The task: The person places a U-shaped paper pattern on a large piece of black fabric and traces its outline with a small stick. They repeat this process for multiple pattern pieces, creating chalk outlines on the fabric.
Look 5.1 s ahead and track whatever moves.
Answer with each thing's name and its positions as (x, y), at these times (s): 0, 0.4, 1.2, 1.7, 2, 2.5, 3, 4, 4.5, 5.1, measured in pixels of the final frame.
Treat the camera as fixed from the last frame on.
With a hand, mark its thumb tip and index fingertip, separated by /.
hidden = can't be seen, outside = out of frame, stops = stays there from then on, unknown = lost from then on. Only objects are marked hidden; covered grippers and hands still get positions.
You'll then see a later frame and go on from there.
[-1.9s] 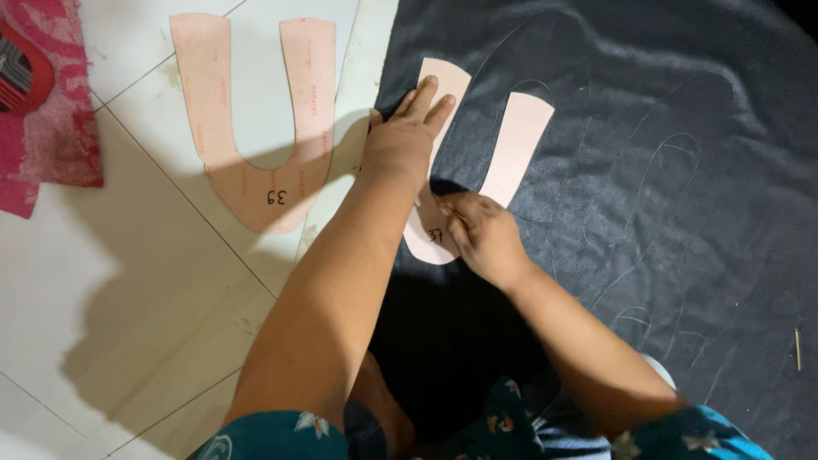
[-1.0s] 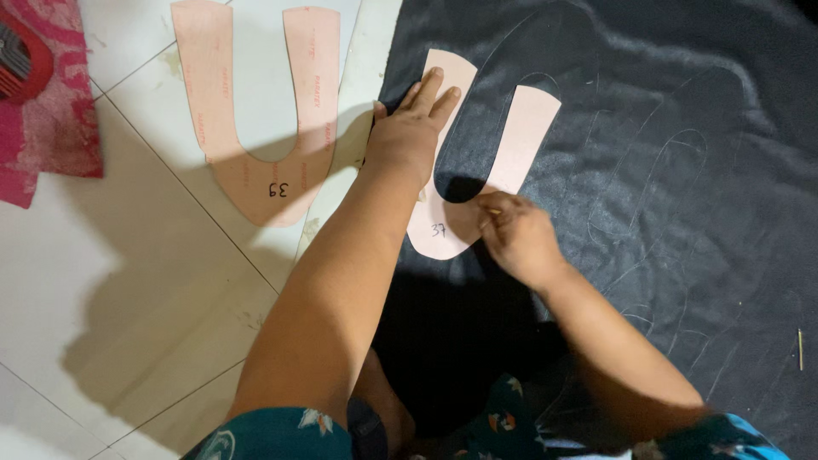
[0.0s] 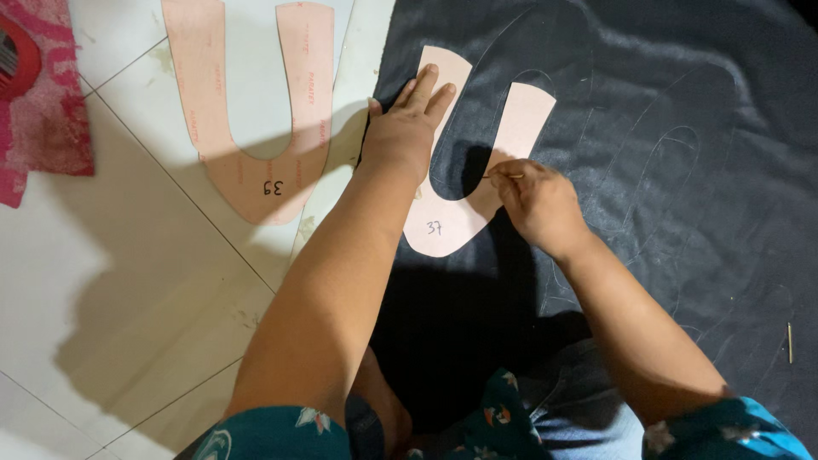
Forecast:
thin yellow marking stick: (505, 176) (470, 204) (502, 146) (523, 108) (530, 83) (544, 66) (553, 77) (558, 80) (584, 102) (550, 134)
left hand: (396, 166)/(454, 81) (399, 172)/(450, 84) (405, 161)/(452, 79) (437, 145)/(467, 84) (438, 155)/(503, 118) (425, 166)/(500, 122) (423, 164)/(501, 121) stops
right hand: (496, 181)/(500, 177) (460, 211)/(462, 201) (501, 173)/(497, 165) (517, 103)/(519, 104) (523, 80)/(523, 83) (527, 70)/(528, 71) (542, 76)/(547, 74) (538, 82)/(539, 81) (574, 100)/(575, 97) (558, 128)/(557, 126)

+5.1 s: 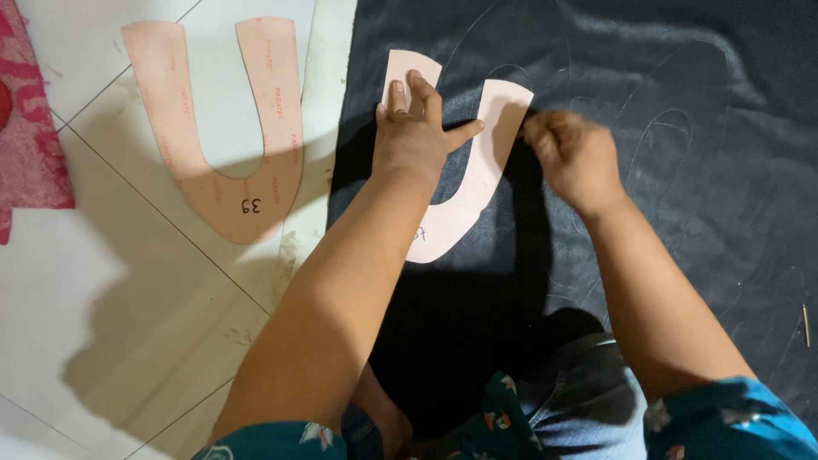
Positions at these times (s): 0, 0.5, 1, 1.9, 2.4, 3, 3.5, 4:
pink U-shaped paper pattern marked 37: (440, 221) (442, 221) (441, 224) (444, 229) (464, 233) (457, 240) (455, 246) (445, 248)
thin yellow marking stick: (525, 133) (507, 188) (502, 206) (495, 238) (520, 235) (498, 229) (474, 261) (456, 274)
left hand: (401, 171)/(479, 118) (405, 167)/(481, 117) (409, 167)/(480, 119) (406, 173)/(484, 125) (444, 235)/(451, 225) (440, 248)/(458, 228) (437, 249)/(456, 228) (427, 249)/(451, 229)
right hand: (533, 126)/(533, 124) (513, 194)/(513, 185) (500, 226)/(497, 212) (499, 252)/(501, 246) (521, 238)/(517, 232) (503, 243)/(505, 236) (483, 275)/(483, 263) (463, 286)/(461, 277)

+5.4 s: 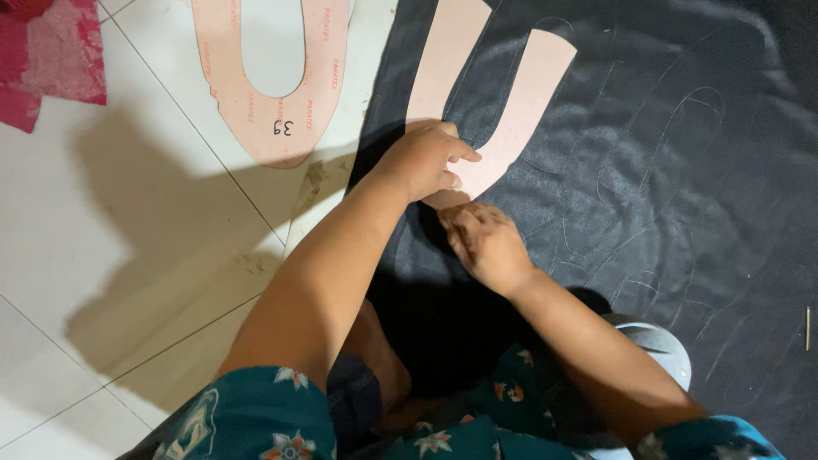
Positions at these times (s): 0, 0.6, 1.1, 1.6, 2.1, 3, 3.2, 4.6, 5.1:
pink U-shaped paper pattern marked 37: (469, 176) (488, 165) (431, 151) (426, 145) (426, 171) (421, 112) (477, 161) stops
thin yellow marking stick: hidden (531, 169) (430, 192) hidden hidden hidden (442, 7) outside outside
left hand: (453, 185)/(475, 159) (467, 176)/(471, 161) (480, 228)/(489, 202) (477, 223)/(482, 199) (472, 193)/(463, 174) (458, 150)/(442, 117) (438, 143)/(433, 95) (449, 66)/(432, 24) (449, 136)/(436, 43)
right hand: (448, 233)/(447, 219) (523, 176)/(524, 166) (421, 199)/(423, 191) (422, 182)/(420, 178) (415, 126)/(421, 122) (418, 132)/(421, 121) (436, 5)/(439, 4) outside outside

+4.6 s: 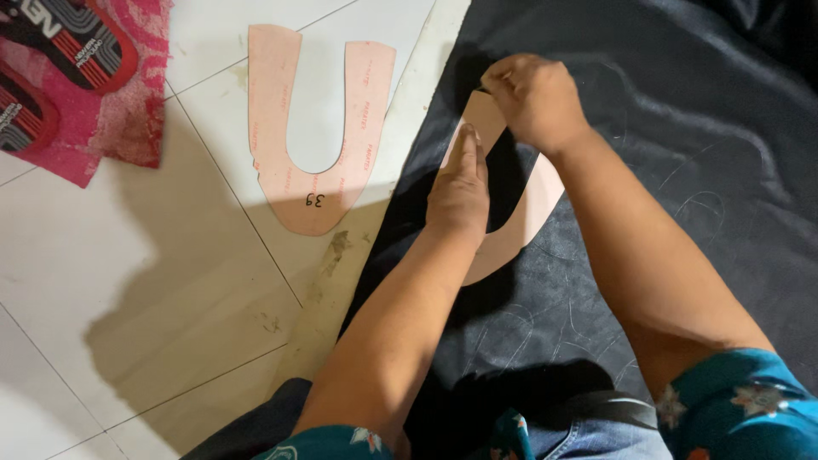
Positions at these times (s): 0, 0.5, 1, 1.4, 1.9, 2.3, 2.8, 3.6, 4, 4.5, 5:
pink U-shaped paper pattern marked 37: (495, 250) (492, 250) (493, 251) (518, 235) (445, 234) (445, 228) (443, 227) (490, 256) (454, 246) (461, 256) (467, 271)
thin yellow marking stick: (493, 80) (540, 101) (567, 155) (588, 131) (608, 147) (620, 152) (600, 187) (587, 284) (604, 268) (555, 297) (573, 335)
left hand: (474, 165)/(462, 127) (468, 224)/(463, 143) (468, 180)/(465, 126) (476, 227)/(537, 177) (485, 211)/(560, 173) (474, 207)/(561, 176) (471, 207)/(556, 175) (501, 294)/(491, 238) (464, 279)/(453, 241) (467, 294)/(465, 255) (486, 309)/(463, 277)
right hand: (488, 79)/(491, 74) (542, 104)/(545, 98) (565, 159)/(566, 156) (580, 129)/(583, 127) (611, 146)/(608, 142) (620, 150)/(620, 147) (599, 187)/(602, 184) (595, 271)/(577, 274) (600, 276)/(585, 262) (552, 305)/(535, 293) (567, 341)/(552, 329)

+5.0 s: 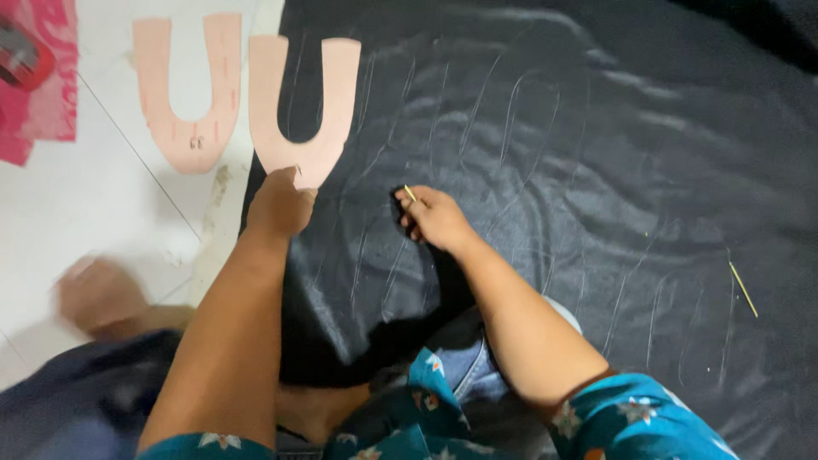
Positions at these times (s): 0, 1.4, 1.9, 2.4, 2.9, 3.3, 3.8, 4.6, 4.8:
pink U-shaped paper pattern marked 37: (305, 157) (406, 242) (408, 260) stops
thin yellow marking stick: (410, 194) (405, 196) (327, 181) (323, 179) (321, 187) (324, 182) (325, 183) (328, 174) (390, 151)
left hand: (317, 179)/(295, 156) (359, 244)/(356, 228) (299, 221)/(270, 145) unknown
right hand: (401, 197)/(393, 195) (393, 199)/(393, 193) (318, 181)/(318, 177) (314, 181)/(314, 175) (314, 186)/(312, 183) (313, 183)/(311, 179) (315, 183)/(314, 180) (331, 175)/(329, 172) (380, 149)/(379, 150)

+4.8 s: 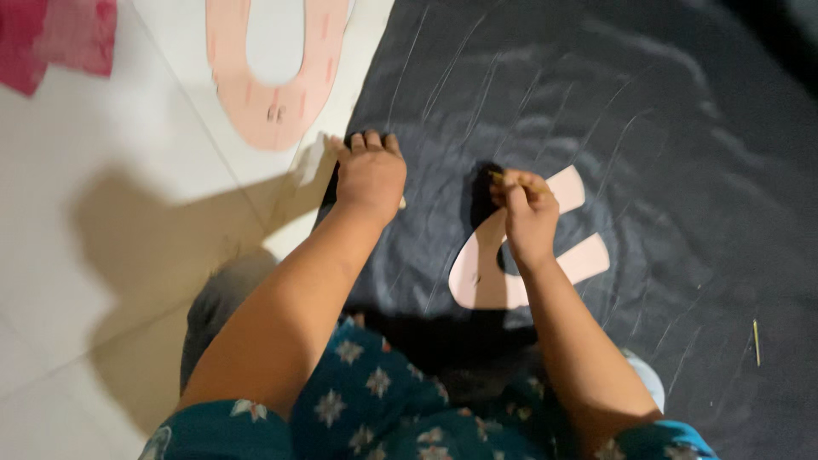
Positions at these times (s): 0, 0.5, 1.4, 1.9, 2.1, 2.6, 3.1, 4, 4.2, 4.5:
thin yellow marking stick: (519, 183) (584, 18) outside (585, 3) outside (712, 85) (710, 75) (712, 77) (712, 79) (742, 138)
left hand: (400, 211)/(390, 126) (415, 193)/(421, 92) (413, 190)/(420, 92) (413, 192)/(419, 94) (412, 191)/(419, 93) (419, 194)/(421, 97) stops
right hand: (511, 179)/(503, 176) outside outside outside outside (717, 64)/(710, 63) (714, 59)/(706, 57) (712, 60)/(706, 58) (712, 63)/(705, 59) (749, 123)/(719, 127)

